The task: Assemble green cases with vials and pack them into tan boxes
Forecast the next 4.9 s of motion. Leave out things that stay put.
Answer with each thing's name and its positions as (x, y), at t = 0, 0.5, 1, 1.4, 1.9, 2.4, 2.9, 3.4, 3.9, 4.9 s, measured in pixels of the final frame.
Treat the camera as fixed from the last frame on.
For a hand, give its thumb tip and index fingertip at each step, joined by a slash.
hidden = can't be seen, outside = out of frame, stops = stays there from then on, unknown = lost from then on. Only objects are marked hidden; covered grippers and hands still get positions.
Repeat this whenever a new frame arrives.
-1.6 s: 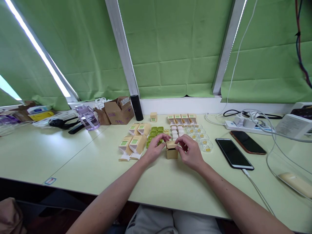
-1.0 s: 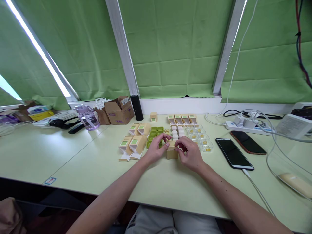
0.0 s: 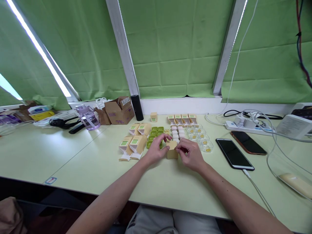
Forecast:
small tan cardboard box: (172, 151) (172, 150) (172, 150) (172, 150) (173, 150) (175, 150) (166, 123) (155, 120) stops
left hand: (169, 148)/(170, 141) (169, 146)/(171, 139) (167, 142)/(169, 137) (165, 143)/(168, 138) (164, 140)/(166, 137) (175, 154)/(181, 140) (164, 125)/(168, 115) (154, 120)/(156, 114) (152, 122)/(155, 117) (154, 126)/(155, 123)
right hand: (179, 150)/(177, 153) (182, 149)/(177, 142) (179, 152)/(176, 143) (183, 148)/(179, 139) (187, 143)/(182, 139) (187, 143)/(183, 137) (186, 142)/(182, 137) (185, 143)/(181, 138) stops

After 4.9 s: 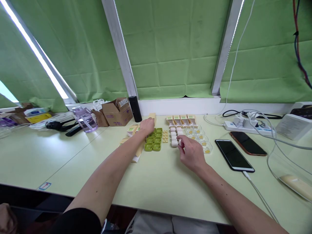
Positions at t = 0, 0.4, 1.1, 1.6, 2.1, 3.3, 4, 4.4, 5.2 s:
green plastic case: hidden hidden hidden hidden (169, 148) (171, 143) stops
left hand: (152, 127)/(153, 124) (152, 127)/(154, 124) (155, 142)/(156, 142) (152, 151)/(153, 153) (164, 153)/(164, 156) (166, 146)/(168, 139) (167, 142)/(165, 141) (166, 142)/(165, 144) (169, 148)/(165, 144)
right hand: (182, 146)/(178, 140) (182, 146)/(177, 141) (176, 152)/(174, 154) (174, 154)/(173, 153) (173, 153)/(171, 143) (175, 149)/(174, 136) (174, 149)/(173, 137) (173, 147)/(172, 138) (174, 144)/(176, 136)

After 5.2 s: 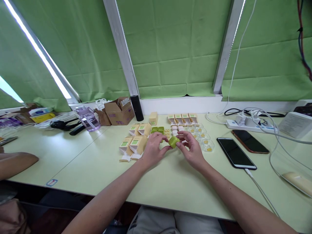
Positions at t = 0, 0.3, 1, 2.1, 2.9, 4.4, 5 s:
green plastic case: (173, 142) (173, 145) (164, 136) (167, 138) (170, 140) (172, 144) (172, 144)
left hand: (171, 145)/(168, 142) (172, 148)/(175, 138) (165, 141)/(162, 131) (168, 143)/(165, 133) (171, 146)/(169, 136) (173, 150)/(173, 139) (174, 151)/(174, 139)
right hand: (176, 142)/(178, 134) (175, 142)/(176, 135) (174, 145)/(170, 145) (176, 140)/(173, 139) (178, 139)/(179, 137) (178, 143)/(175, 144) (177, 143)/(175, 146)

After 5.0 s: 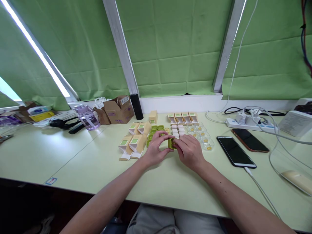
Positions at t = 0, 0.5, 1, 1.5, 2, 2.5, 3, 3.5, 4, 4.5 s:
left hand: (173, 149)/(174, 138) (172, 149)/(174, 137) (171, 146)/(170, 134) (170, 142)/(170, 134) (169, 140)/(169, 140) (169, 140)/(169, 142) stops
right hand: (177, 142)/(174, 144) (176, 143)/(173, 144) (177, 146)/(172, 134) (178, 143)/(174, 132) (177, 143)/(174, 135) (177, 144)/(174, 137) (177, 144)/(174, 136) stops

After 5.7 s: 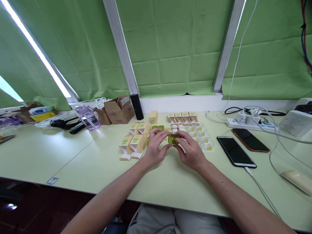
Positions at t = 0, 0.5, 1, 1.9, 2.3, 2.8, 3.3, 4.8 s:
green plastic case: (173, 140) (173, 140) (173, 140) (172, 139) (172, 139) (174, 137) (173, 140) (165, 134)
left hand: (171, 144)/(172, 134) (170, 144)/(172, 134) (170, 144)/(171, 134) (170, 143)/(171, 134) (171, 144)/(170, 133) (168, 143)/(171, 133) (173, 145)/(173, 135) (169, 141)/(162, 131)
right hand: (177, 144)/(172, 140) (177, 145)/(169, 139) (176, 145)/(170, 142) (176, 144)/(169, 138) (177, 144)/(170, 139) (180, 134)/(179, 139) (181, 134)/(179, 142) (182, 133)/(181, 133)

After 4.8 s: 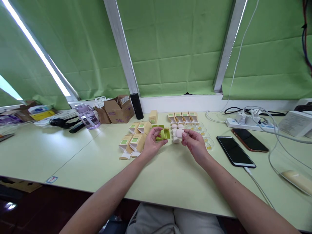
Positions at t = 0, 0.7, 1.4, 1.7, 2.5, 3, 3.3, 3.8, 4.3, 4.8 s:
green plastic case: (165, 134) (166, 135) (167, 135) (168, 137) (170, 140) stops
white rounded vial: (179, 133) (179, 135) (178, 137) (177, 137) (176, 139) (176, 140) (176, 140) (176, 139) (173, 137) (173, 139)
left hand: (169, 140)/(162, 130) (170, 142)/(164, 131) (170, 142)/(164, 132) (170, 144)/(165, 133) (173, 146)/(169, 135) (174, 147)/(171, 135) (174, 148)/(170, 136) (176, 148)/(170, 137) (168, 137)/(170, 136) (171, 138)/(174, 133)
right hand: (182, 132)/(181, 133) (180, 137)/(181, 132) (178, 138)/(177, 131) (175, 138)/(176, 134) (174, 138)/(172, 139) (174, 139)/(173, 140) (174, 138)/(173, 140) (174, 137)/(173, 140) (173, 141)/(174, 134) (175, 142)/(171, 136)

